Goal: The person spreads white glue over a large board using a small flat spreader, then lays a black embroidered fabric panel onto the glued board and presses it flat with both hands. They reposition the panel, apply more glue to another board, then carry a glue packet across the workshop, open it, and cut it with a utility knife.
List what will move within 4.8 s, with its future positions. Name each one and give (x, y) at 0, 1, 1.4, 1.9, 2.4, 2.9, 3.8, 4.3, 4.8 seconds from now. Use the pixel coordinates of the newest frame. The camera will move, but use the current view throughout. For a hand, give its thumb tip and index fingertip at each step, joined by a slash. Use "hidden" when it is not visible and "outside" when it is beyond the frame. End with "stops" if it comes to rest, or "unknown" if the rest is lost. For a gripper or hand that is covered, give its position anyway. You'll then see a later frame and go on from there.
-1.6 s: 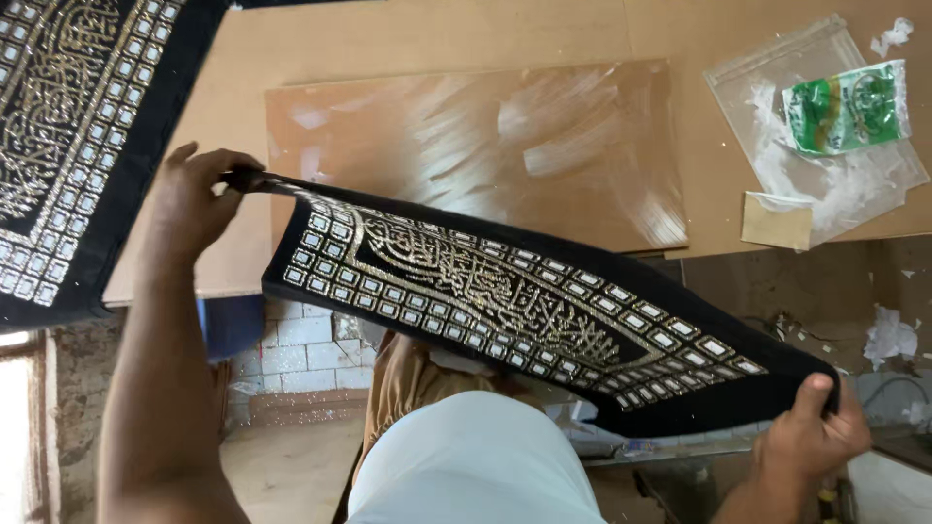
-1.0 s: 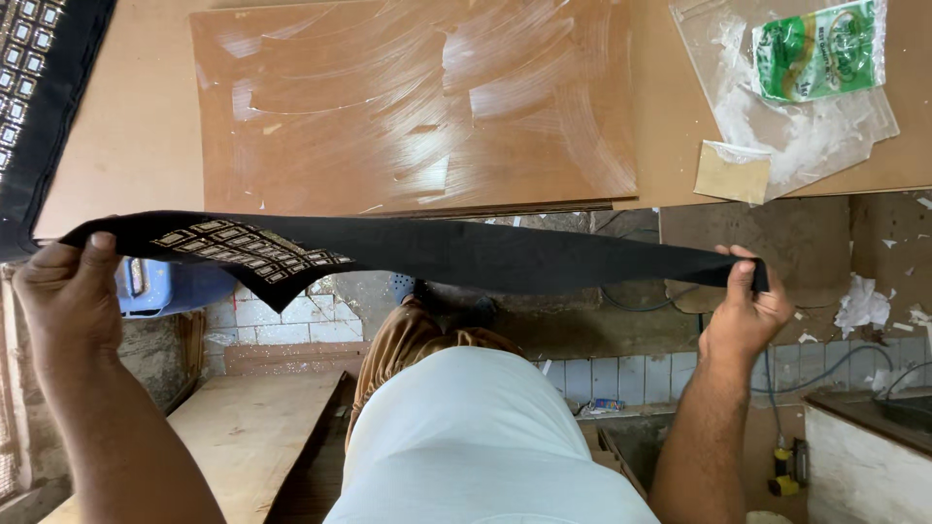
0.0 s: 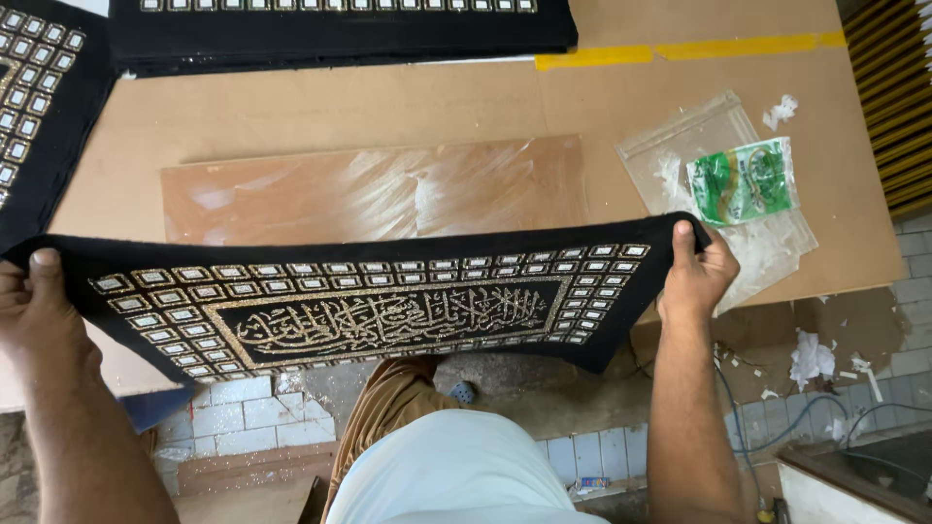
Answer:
black embroidered fabric panel: (393, 313) (380, 270) (376, 262) (372, 255) (372, 254) (371, 255) (373, 258) (370, 263) (394, 256)
left hand: (47, 251)/(42, 250) (156, 158)/(146, 166) (117, 155)/(98, 152) (79, 147)/(78, 150) (72, 142)/(66, 153) (107, 134)/(110, 148) (121, 168)/(134, 181) (121, 188)/(138, 191) (117, 188)/(133, 187)
right hand: (679, 224)/(681, 223) (572, 132)/(577, 138) (596, 125)/(603, 145) (620, 116)/(626, 121) (628, 114)/(631, 128) (610, 113)/(616, 123) (606, 155)/(604, 164) (599, 157)/(594, 153) (582, 162)/(580, 158)

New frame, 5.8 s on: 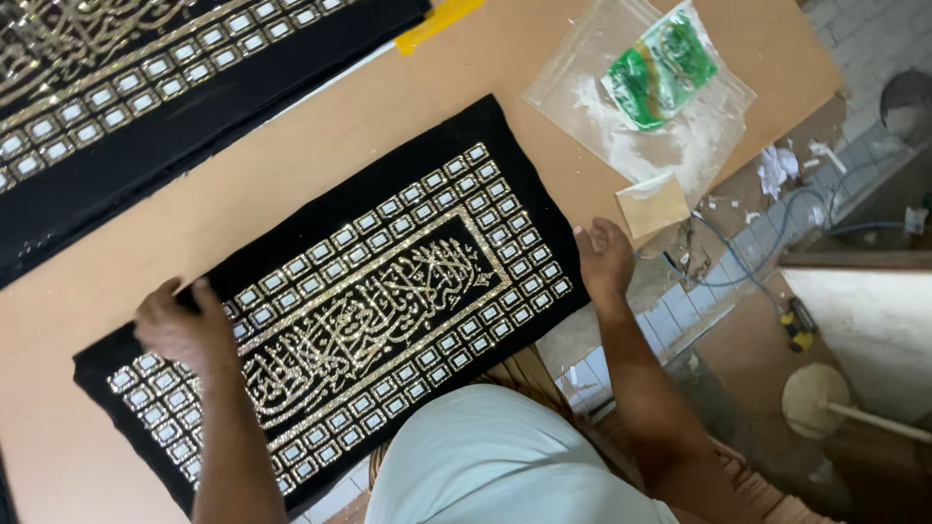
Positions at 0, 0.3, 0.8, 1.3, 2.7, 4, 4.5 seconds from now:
black embroidered fabric panel: (357, 323) (380, 314) (388, 313) (392, 314) (346, 331) stops
left hand: (201, 280)/(176, 278) (457, 143)/(429, 110) (510, 121)/(502, 100) (510, 116)/(503, 95) (190, 343)/(108, 343) (221, 366)/(151, 364) (392, 405)/(335, 373)
right hand: (575, 223)/(595, 215) (590, 271)/(610, 269) (595, 279)/(604, 276) (600, 276)/(605, 277) (437, 198)/(456, 136) (368, 290)/(376, 217) (492, 317)/(503, 252)

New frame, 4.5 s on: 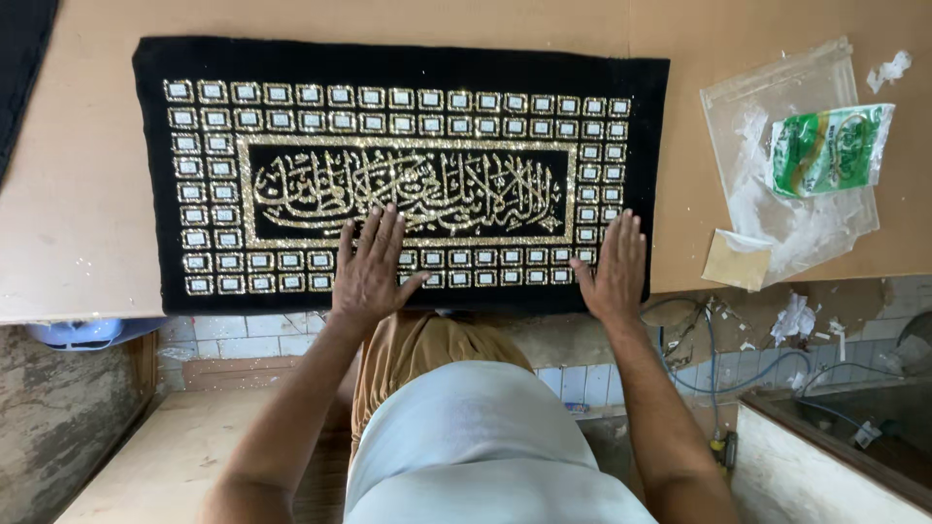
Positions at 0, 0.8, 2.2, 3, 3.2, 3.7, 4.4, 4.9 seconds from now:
black embroidered fabric panel: (405, 189) (409, 193) (412, 200) outside outside outside outside outside
small flat tan spreader: (737, 261) (737, 261) (737, 261) (737, 261) (737, 261) (737, 261) (744, 267) (764, 280)
left hand: (428, 276)/(396, 216) (419, 300)/(429, 261) (398, 315)/(391, 301) outside outside outside (521, 66)/(505, 61) (718, 92)/(707, 79)
right hand: (564, 259)/(609, 211) (566, 305)/(560, 273) (645, 353)/(704, 297) (501, 225)/(527, 189) (505, 220)/(528, 188) (508, 214)/(531, 183) (755, 263)/(768, 301) (788, 283)/(783, 278)

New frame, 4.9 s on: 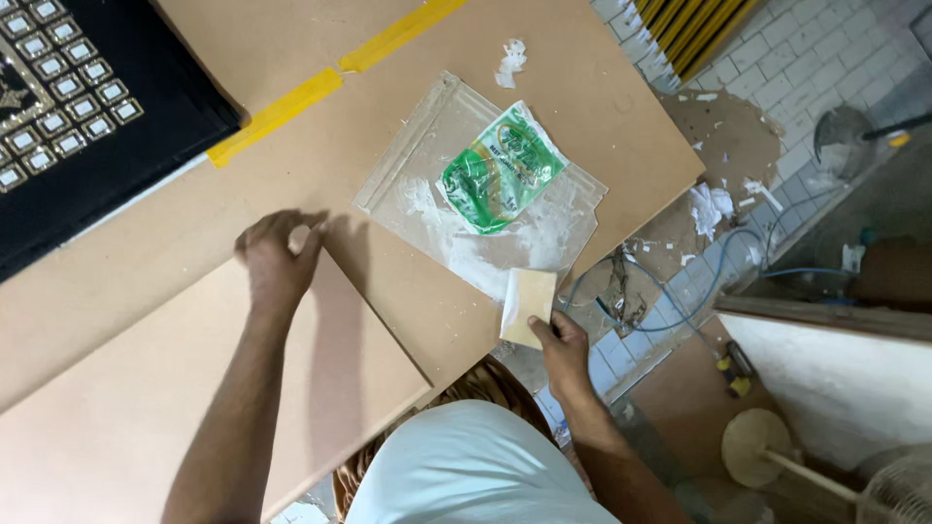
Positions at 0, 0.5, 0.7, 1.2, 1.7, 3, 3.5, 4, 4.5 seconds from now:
small flat tan spreader: (529, 307) (458, 170) (464, 160) (466, 219) (482, 245) (583, 239) (523, 226) (451, 291) (327, 343)
green and white glue packet: (501, 170) (501, 170) (501, 158) (495, 164) (497, 168) (449, 82) outside hidden outside
left hand: (324, 229)/(310, 223) (471, 156)/(448, 78) (468, 162)/(436, 68) (471, 160)/(431, 59) (469, 154)/(427, 72) (359, 125)/(350, 127) outside unknown
right hand: (531, 313)/(531, 306) (481, 164)/(467, 160) (483, 169)/(466, 167) (495, 209)/(474, 207) (512, 242)/(491, 235) (589, 252)/(580, 235) (530, 238)/(516, 232) (424, 298)/(410, 283) (306, 372)/(304, 347)

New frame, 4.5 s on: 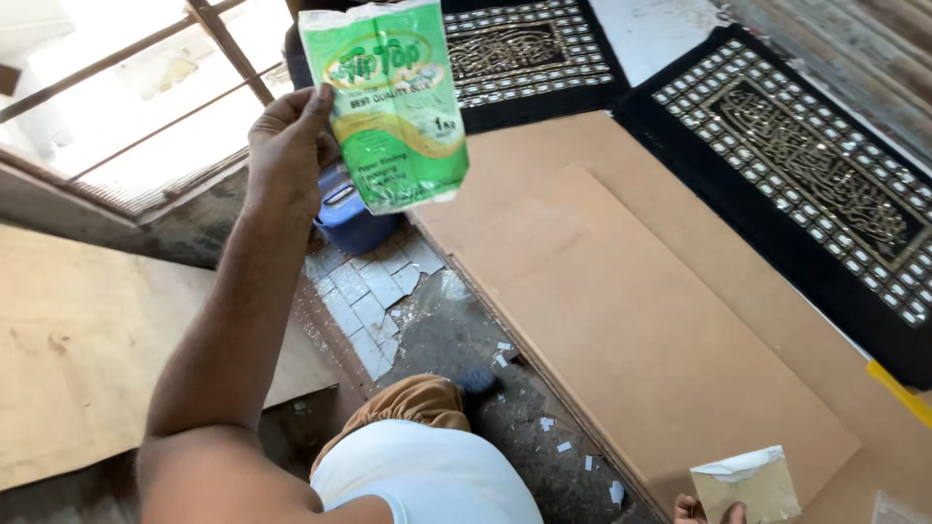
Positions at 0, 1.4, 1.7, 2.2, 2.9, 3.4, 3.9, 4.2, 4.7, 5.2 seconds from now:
brown rectangular board: (641, 342) (641, 342) (641, 342) (641, 342) (613, 334) (618, 331) (625, 332) (616, 323) (608, 321) (604, 317)
small flat tan spreader: (746, 486) (592, 489) outside outside outside (597, 474) (600, 404) (628, 392) (502, 280) (563, 318)
left hand: (321, 89)/(328, 99) (509, 251)/(505, 234) (499, 240)/(491, 217) (474, 275)/(474, 240) (450, 285)/(447, 252) (447, 282)/(440, 254) (451, 288)/(449, 257) (492, 240)/(487, 232) (506, 232)/(502, 230) (507, 229)/(502, 229)
right hand: (751, 485)/(743, 467) (579, 506)/(591, 500) outside outside outside (598, 500)/(607, 476) (584, 423)/(598, 415) (604, 400)/(612, 393) (499, 298)/(512, 287) (552, 327)/(564, 330)

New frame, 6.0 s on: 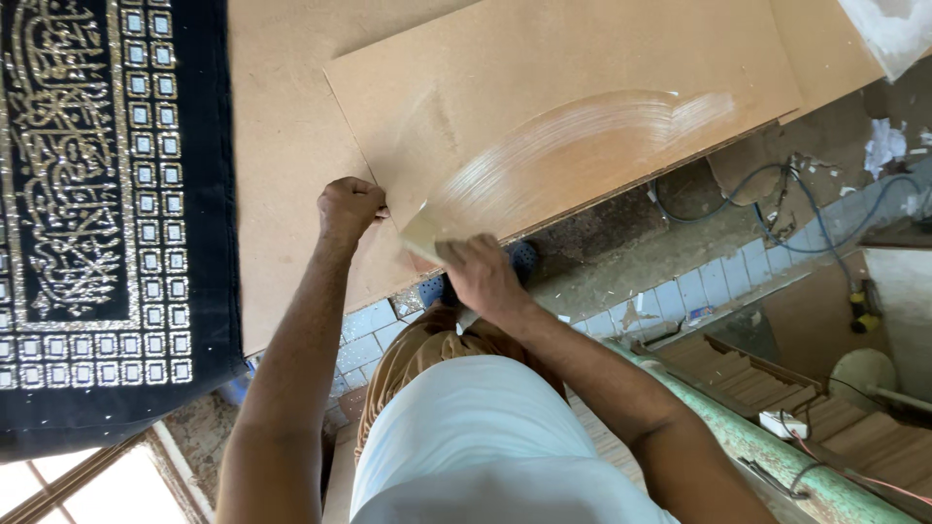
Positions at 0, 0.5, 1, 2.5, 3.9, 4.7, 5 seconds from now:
brown rectangular board: (561, 109) (570, 98) (590, 100) (597, 32) (635, 52) (672, 92) (634, 75)
small flat tan spreader: (424, 234) (575, 242) (743, 204) (672, 178) (747, 248) (908, 88) (829, 47)
left hand: (382, 187)/(377, 195) (394, 166)/(362, 171) (385, 132)/(383, 147) (512, 150)/(511, 106) (619, 241)/(630, 201) (500, 255)/(441, 199) (473, 255)/(423, 220)
right hand: (445, 267)/(440, 249) (584, 255)/(578, 249) (752, 216)/(742, 214) (674, 209)/(671, 185) (763, 264)/(750, 257) (926, 93)/(905, 87) (852, 43)/(826, 44)

